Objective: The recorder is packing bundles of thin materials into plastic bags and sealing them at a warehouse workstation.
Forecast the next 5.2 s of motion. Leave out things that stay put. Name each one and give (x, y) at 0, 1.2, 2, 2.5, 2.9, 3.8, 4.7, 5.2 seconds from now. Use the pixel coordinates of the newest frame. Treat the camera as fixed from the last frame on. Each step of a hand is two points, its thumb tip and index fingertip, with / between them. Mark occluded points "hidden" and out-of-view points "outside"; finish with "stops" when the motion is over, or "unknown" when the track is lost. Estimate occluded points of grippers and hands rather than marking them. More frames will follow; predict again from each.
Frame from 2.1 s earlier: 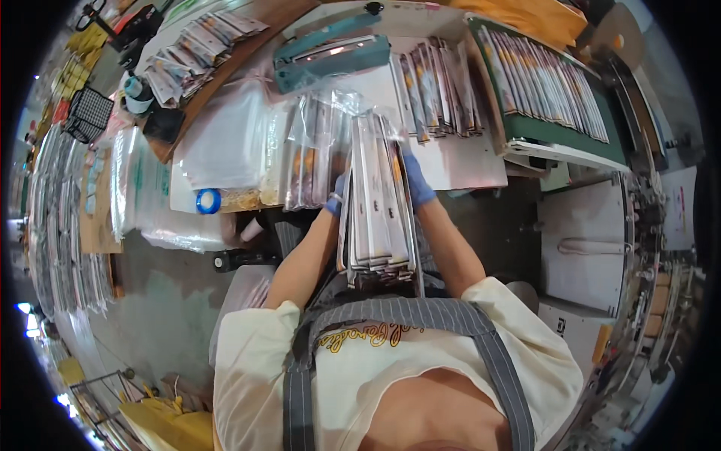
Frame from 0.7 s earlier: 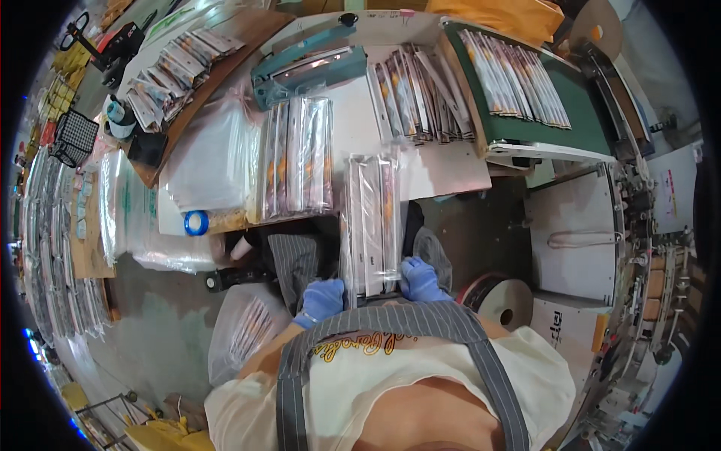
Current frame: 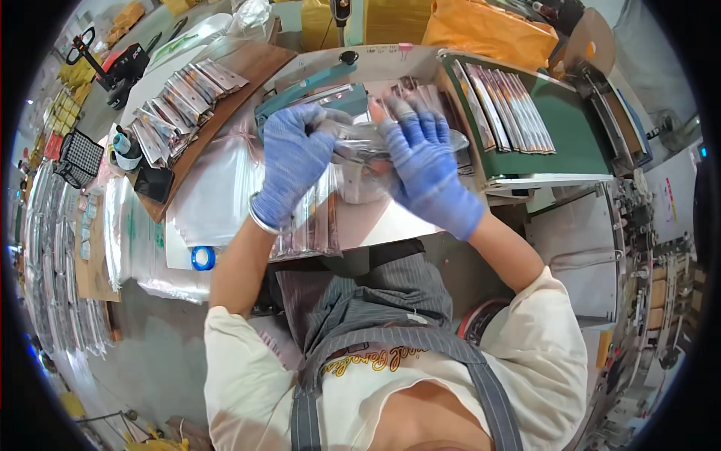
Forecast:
bundle of long thin packets: (363, 158) (341, 159) (193, 329) (251, 372) (248, 363) hidden hidden hidden
clear plastic bag: (363, 144) (340, 157) (193, 329) (249, 373) hidden hidden hidden hidden
sealed bag of thin packets: (310, 220) (310, 220) (213, 354) (262, 374) hidden hidden hidden hidden
large clear plastic sack of packs: (270, 336) (270, 336) (270, 336) (244, 396) (229, 382) (267, 382) (223, 353) (223, 353)
bundle of long thin packets: (434, 107) (434, 107) (434, 107) (434, 107) (434, 107) (434, 107) (403, 136) (382, 124)
teal heat sealer: (313, 96) (306, 107) stops
left hand: (338, 128)/(347, 130) (318, 130)/(317, 132) (215, 405)/(194, 390) (253, 400)/(232, 388) (243, 399)/(225, 385) (223, 395)/(225, 398) (397, 117)/(385, 120) (370, 149)/(329, 104)
right hand: (405, 138)/(400, 115) (353, 73)/(357, 69) (234, 368)/(210, 334) (276, 350)/(241, 345) (248, 369)/(231, 358) (257, 361)/(251, 356) (399, 114)/(401, 111) (410, 123)/(394, 123)

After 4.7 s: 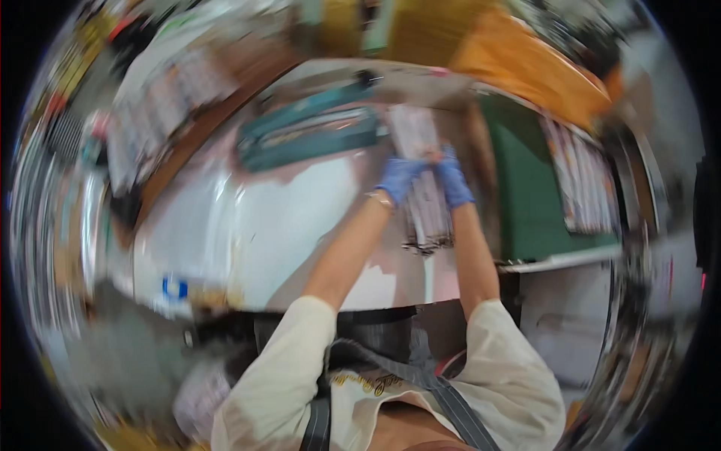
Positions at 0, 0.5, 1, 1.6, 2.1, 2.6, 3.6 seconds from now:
bundle of long thin packets: (421, 178) (395, 186) (335, 242) (318, 254) (340, 332) (332, 344) (316, 354)
clear plastic bag: hidden hidden hidden hidden hidden (202, 217) (239, 246)
left hand: (420, 159)/(404, 156) (385, 242)/(340, 150) (346, 233)/(320, 205) (320, 322)/(274, 190) (306, 295)/(347, 274) (199, 227)/(192, 221) (263, 309)/(262, 283)
right hand: (422, 151)/(425, 146) (438, 182)/(417, 171) (351, 220)/(340, 223) (330, 311)/(354, 185) (319, 282)/(296, 262) (304, 283)/(298, 286) (270, 292)/(260, 285)

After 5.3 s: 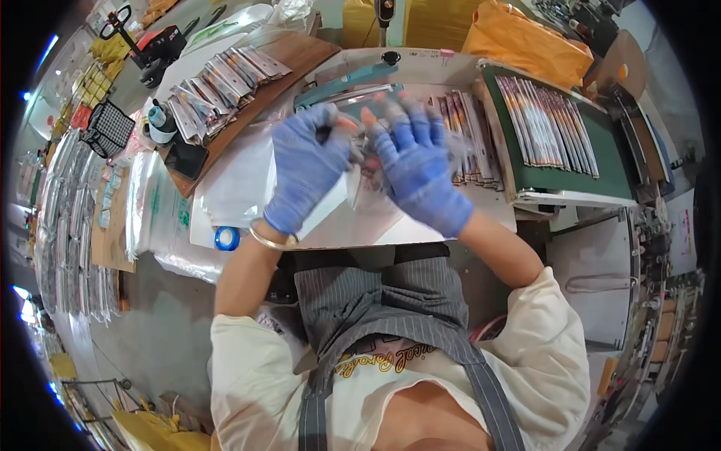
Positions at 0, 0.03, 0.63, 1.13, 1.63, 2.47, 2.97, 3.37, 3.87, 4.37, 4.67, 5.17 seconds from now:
bundle of long thin packets: (377, 163) (383, 165) (403, 153) (369, 153) (353, 175) (337, 172) stops
clear plastic bag: (372, 147) (380, 148) (401, 140) (367, 150) (353, 175) (337, 172) stops
bundle of long thin packets: (467, 138) (467, 138) (467, 138) (467, 138) (467, 138) (436, 150) (425, 199) (431, 160) (392, 259) (368, 271) (354, 269) (360, 275)
clear plastic bag: hidden hidden hidden hidden hidden hidden hidden hidden hidden (268, 180) (252, 182) (265, 192)
left hand: (344, 123)/(345, 125) (354, 130)/(353, 130) (406, 143)/(398, 135) (353, 150)/(350, 145) (338, 173)/(321, 158) (439, 123)/(403, 115) (425, 239)/(412, 208) (402, 137)/(419, 123) (367, 212)/(388, 211) (280, 187)/(278, 186) (251, 195)/(249, 197) (263, 210)/(262, 215)
right hand: (388, 144)/(397, 119) (388, 148)/(394, 125) (399, 51)/(402, 51) (392, 72)/(389, 71) (464, 85)/(470, 73) (451, 120)/(465, 126) (432, 229)/(441, 193) (435, 207)/(462, 120) (375, 196)/(362, 197) (334, 206)/(335, 215) (316, 209)/(318, 219) (320, 215)/(321, 223)

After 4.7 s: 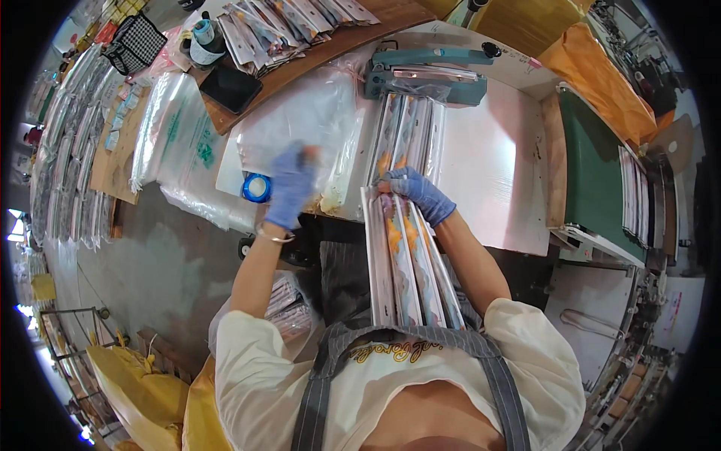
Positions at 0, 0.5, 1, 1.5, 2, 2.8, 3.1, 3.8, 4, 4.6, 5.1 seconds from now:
bundle of long thin packets: (406, 138) (406, 138) (406, 138) (406, 138) (406, 138) (406, 138) (406, 138) (406, 138) (406, 138) (364, 185) (386, 185)
bundle of long thin packets: (408, 259) (412, 266) (433, 269) (444, 263) (486, 265) (528, 158) (486, 156) (447, 143) (421, 142) (346, 176) (387, 172)
clear plastic bag: (315, 135) (329, 150) (354, 139) (425, 187) (482, 235) (518, 135) (481, 152) (445, 142) (419, 141) (347, 174) (387, 172)
left hand: (312, 150)/(307, 151) (323, 172)/(318, 176) (346, 201)/(345, 170) (428, 231)/(459, 223) (441, 265)/(462, 244) (525, 185)/(521, 145) (485, 123)/(477, 115) (427, 113)/(424, 110) (412, 104)/(406, 100) (353, 228)/(309, 189) (223, 343)/(219, 339)
right hand: (384, 186)/(382, 196) (384, 191)/(381, 200) (425, 196)/(417, 201) (452, 211)/(440, 208) (512, 277)/(494, 261) (535, 109)/(540, 106) (485, 32)/(486, 33) (490, 66)/(488, 64) (466, 92)/(481, 89) (407, 168)/(401, 141) (313, 281)/(309, 266)

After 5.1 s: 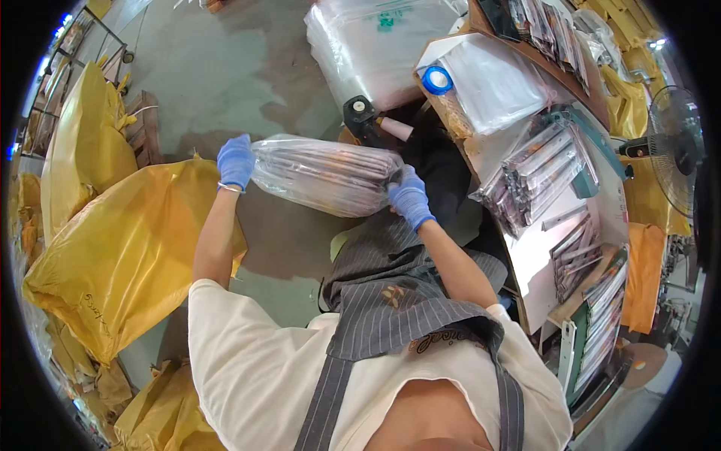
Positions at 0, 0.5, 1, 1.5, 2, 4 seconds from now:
large clear plastic sack of packs: (324, 176) (294, 245) (308, 228) (301, 235) (299, 246) (347, 200)
black and orange bag stitching machine: (364, 120) (364, 120) (374, 131) (349, 127) (324, 144) (222, 277)
left hand: (248, 147)/(247, 140) (251, 304)/(240, 297) (347, 220)/(342, 216) (355, 198)/(351, 192) (354, 204)/(340, 188) (286, 289)/(281, 274)
right hand: (399, 179)/(407, 166) (345, 182)/(339, 184) (376, 144)/(380, 135) (365, 153)/(362, 122) (343, 169)/(356, 155) (234, 264)/(242, 260)

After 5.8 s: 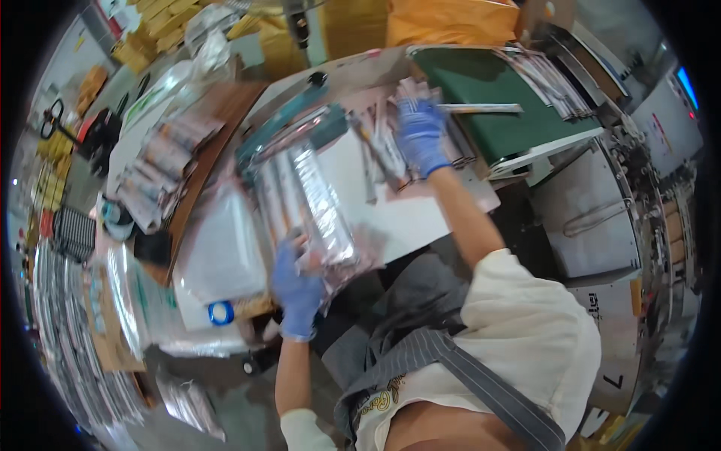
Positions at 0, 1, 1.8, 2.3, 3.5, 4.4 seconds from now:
bundle of long thin packets: (310, 220) (292, 217) stops
bundle of long thin packets: (310, 214) (290, 207) stops
clear plastic bag: (310, 214) (290, 207) stops
bundle of long thin packets: (406, 141) (387, 164) (393, 207) (375, 283) (367, 311) (348, 189)
clear plastic bag: hidden hidden hidden (218, 252) (251, 263) (352, 202)
left hand: (311, 257)/(300, 246) (389, 132)/(373, 133) (385, 193)/(382, 163) (217, 260)/(211, 257) (297, 318)/(284, 297) (339, 216)/(340, 204)
right hand: (386, 133)/(389, 105) (389, 125)/(379, 136) (385, 170)/(361, 129) (328, 220)/(326, 234) (291, 262)/(283, 255) (427, 210)/(422, 203)

